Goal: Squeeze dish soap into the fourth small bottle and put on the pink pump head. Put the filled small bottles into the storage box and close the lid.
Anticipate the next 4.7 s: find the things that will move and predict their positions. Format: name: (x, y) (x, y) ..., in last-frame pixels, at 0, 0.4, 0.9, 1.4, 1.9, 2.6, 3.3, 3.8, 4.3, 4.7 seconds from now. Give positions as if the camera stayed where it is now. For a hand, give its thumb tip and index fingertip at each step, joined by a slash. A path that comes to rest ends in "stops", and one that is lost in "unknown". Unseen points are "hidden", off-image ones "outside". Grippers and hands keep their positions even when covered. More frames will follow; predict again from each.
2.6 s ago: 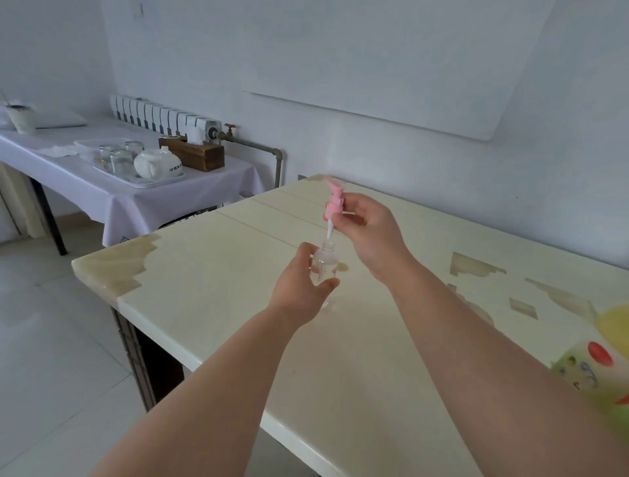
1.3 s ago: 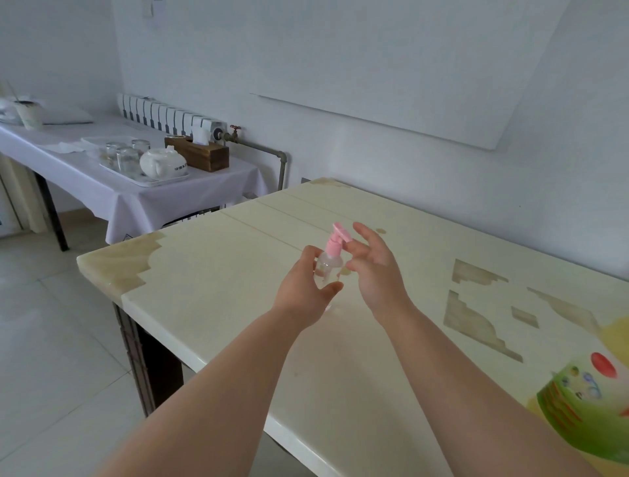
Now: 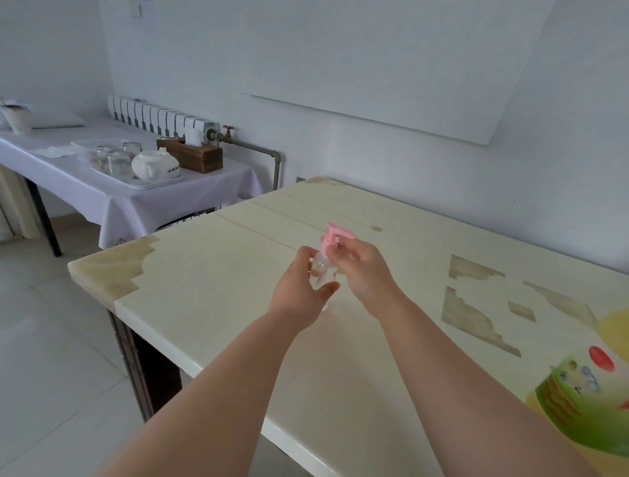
small clear plastic bottle: (322, 278) (321, 276) (331, 286) (343, 292) (432, 336) (536, 431) outside outside stops
pink pump head: (332, 240) (334, 238) (343, 243) (359, 248) (463, 291) (583, 365) outside outside outside outside
yellow dish soap jug: (593, 398) (593, 398) (593, 398) (593, 398) (593, 398) (593, 398) (593, 398) (593, 398) (593, 398) outside
left hand: (336, 279)/(322, 260) (339, 279)/(322, 260) (336, 291)/(340, 272) (356, 299)/(349, 275) (428, 361)/(429, 316) (502, 443)/(482, 373) outside outside (596, 419)/(524, 337) (533, 377)/(481, 288)
right hand: (324, 245)/(320, 230) (323, 243)/(325, 227) (329, 247)/(330, 271) (339, 251)/(338, 264) (443, 290)/(435, 280) (554, 358)/(533, 363) outside unknown

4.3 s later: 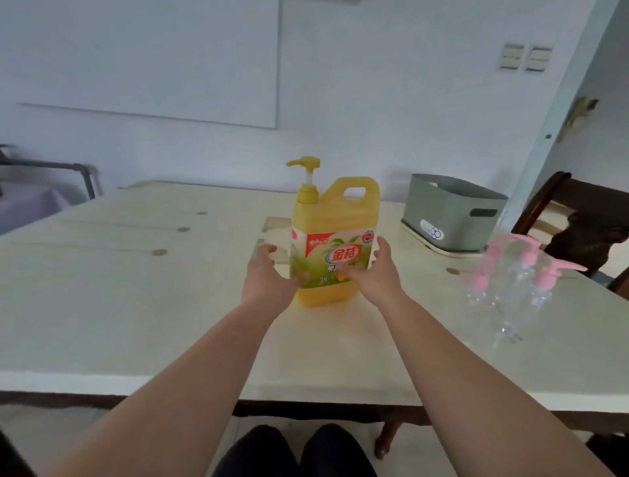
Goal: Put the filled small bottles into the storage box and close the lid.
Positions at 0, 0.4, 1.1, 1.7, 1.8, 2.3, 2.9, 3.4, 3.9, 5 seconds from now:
small clear plastic bottle: (473, 315) (473, 315) (473, 315) (473, 315) (473, 315) (473, 315) (473, 315) (473, 315) (473, 315) (401, 212)
pink pump head: (481, 281) (481, 281) (481, 281) (481, 281) (481, 281) (481, 281) (481, 281) (481, 281) (481, 281) (431, 163)
yellow dish soap jug: (334, 244) (311, 225) (287, 192) stops
gray-green storage box: (453, 213) (453, 213) (453, 213) (453, 213) (453, 213) (442, 205) (373, 231) (277, 255) (293, 260) (381, 278)
left hand: (308, 272)/(273, 244) (292, 269)/(258, 227) (273, 238)/(250, 212) (336, 235)/(324, 218) (340, 236)/(328, 219) (325, 233)/(314, 215) (269, 200)/(258, 197) (218, 207)/(210, 195) (227, 228)/(228, 224) (314, 244)/(308, 233)
right hand: (335, 264)/(377, 236) (304, 254)/(329, 231) (284, 214)/(310, 199) (428, 210)/(448, 185) (432, 214)/(455, 187) (418, 214)/(426, 199) (404, 203)/(398, 196) (329, 248)/(325, 239) (443, 231)/(428, 220) (429, 161)/(430, 173)

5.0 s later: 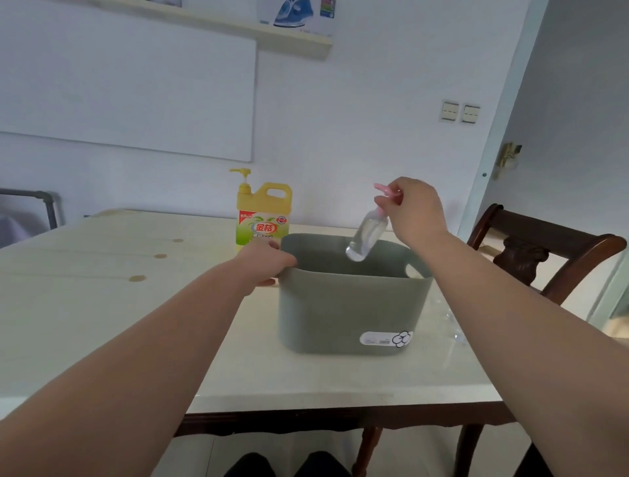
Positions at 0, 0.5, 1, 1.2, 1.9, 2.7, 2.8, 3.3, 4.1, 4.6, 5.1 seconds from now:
small clear plastic bottle: (367, 235) (320, 276) (300, 277) (331, 268) stops
pink pump head: (387, 196) (322, 256) (300, 255) (330, 252) stops
small clear bottle with pink pump: (485, 295) (485, 295) (485, 295) (485, 295) (485, 295) (478, 321) (475, 313) (442, 224) (362, 269) (366, 260) (366, 260)
gray-green storage box: (352, 295) (375, 299) stops
left hand: (294, 263)/(289, 254) (290, 263)/(291, 262) (289, 263)/(293, 264) (290, 262)/(294, 264) (332, 266)/(336, 263) (333, 265)/(337, 264) (332, 265)/(336, 264) (333, 265)/(337, 265) (334, 257)/(335, 258) (327, 255)/(331, 257) (333, 248)/(331, 250)
right hand: (386, 194)/(388, 204) (314, 252)/(322, 261) (293, 244)/(302, 258) (327, 241)/(323, 240) (487, 292)/(472, 282) (490, 287)/(485, 283) (488, 279)/(489, 279) (459, 180)/(450, 181) (359, 251)/(361, 259) (465, 234)/(445, 223) (473, 263)/(471, 269)

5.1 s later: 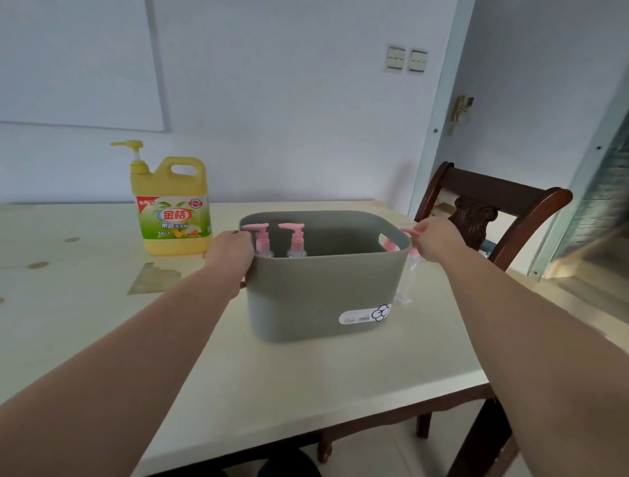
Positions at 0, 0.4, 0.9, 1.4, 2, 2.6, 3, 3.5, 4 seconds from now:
small clear bottle with pink pump: (409, 268) (410, 221) (339, 218) (315, 248) (307, 244) stops
small clear bottle with pink pump: (389, 245) (389, 245) (389, 245) (389, 245) (389, 245) (389, 245) (389, 245) (390, 239) (379, 196)
left hand: (245, 238)/(247, 239) (247, 239)/(249, 241) (246, 243)/(253, 243) (239, 248)/(250, 243) (233, 245)/(247, 241) (234, 237)/(244, 238) (237, 234)/(244, 233) (233, 238)/(247, 237) (233, 238)/(239, 234)
right hand: (417, 237)/(416, 243) (428, 198)/(413, 197) (361, 176)/(346, 185) (319, 236)/(317, 235) (365, 218)/(348, 211) (388, 242)/(380, 236) (387, 245)/(387, 243) (392, 227)/(392, 227) (365, 169)/(374, 169)

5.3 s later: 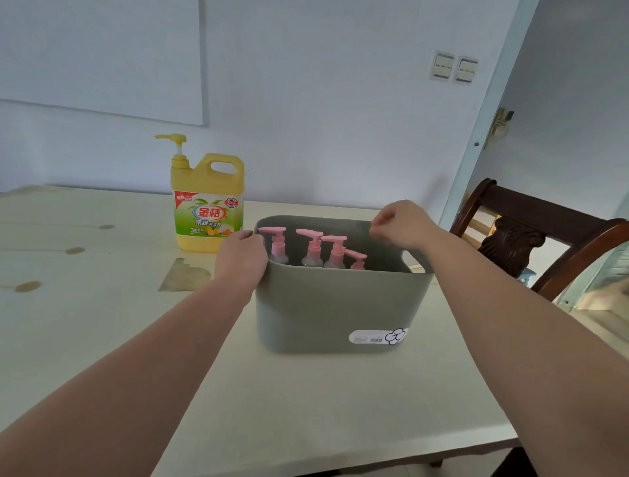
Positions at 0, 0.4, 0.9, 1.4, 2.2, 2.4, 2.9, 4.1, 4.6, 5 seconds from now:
gray-green storage box: (339, 285) (315, 267) (316, 262) (316, 263) (319, 261) (317, 271) stops
cream plastic box lid: hidden (403, 255) (403, 255) (403, 255) (403, 255) (410, 261) (408, 201) (320, 227) stops
left hand: (250, 245)/(265, 243) (239, 236)/(247, 228) (236, 231)/(244, 224) (237, 229)/(242, 221) (236, 230)/(246, 229) (237, 231)/(246, 229) (239, 229)/(246, 225) (246, 228)/(239, 233) (250, 218)/(243, 227) (251, 217)/(245, 225)
right hand: (375, 232)/(372, 234) (418, 256)/(404, 242) (378, 284)/(378, 263) (379, 277)/(386, 265) (382, 277)/(394, 269) (407, 279)/(402, 277) (432, 227)/(426, 217) (364, 206)/(370, 211) (377, 219)/(376, 232) (375, 222)/(381, 236)

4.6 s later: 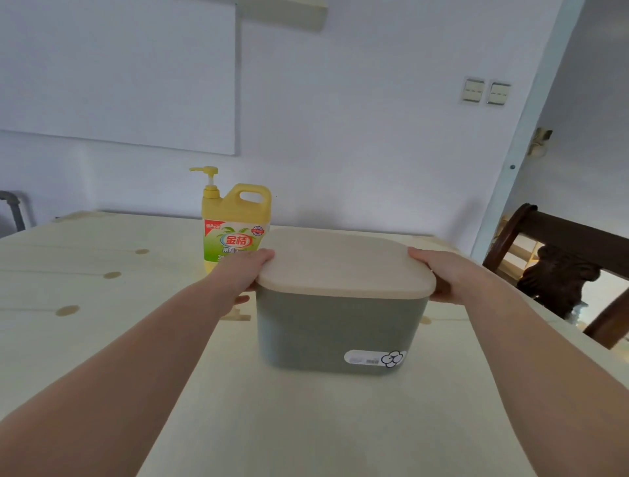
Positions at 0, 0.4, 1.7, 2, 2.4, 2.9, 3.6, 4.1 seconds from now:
gray-green storage box: (340, 311) (340, 311) (340, 311) (340, 311) (340, 311) (344, 298) (342, 256) (343, 252)
cream plastic box lid: (344, 263) (346, 263) (343, 267) (346, 266) (344, 266) (348, 253) (347, 223) (348, 220)
left hand: (274, 251)/(267, 259) (275, 250)/(269, 257) (276, 242)/(270, 232) (285, 241)/(277, 245) (254, 232)/(249, 226) (303, 264)/(282, 220) (310, 234)/(298, 203) (313, 228)/(300, 201)
right hand: (404, 251)/(403, 264) (403, 254)/(409, 269) (393, 250)/(401, 238) (384, 250)/(390, 245) (388, 318)/(406, 263) (387, 296)/(409, 263) (372, 250)/(390, 230) (375, 243)/(391, 222)

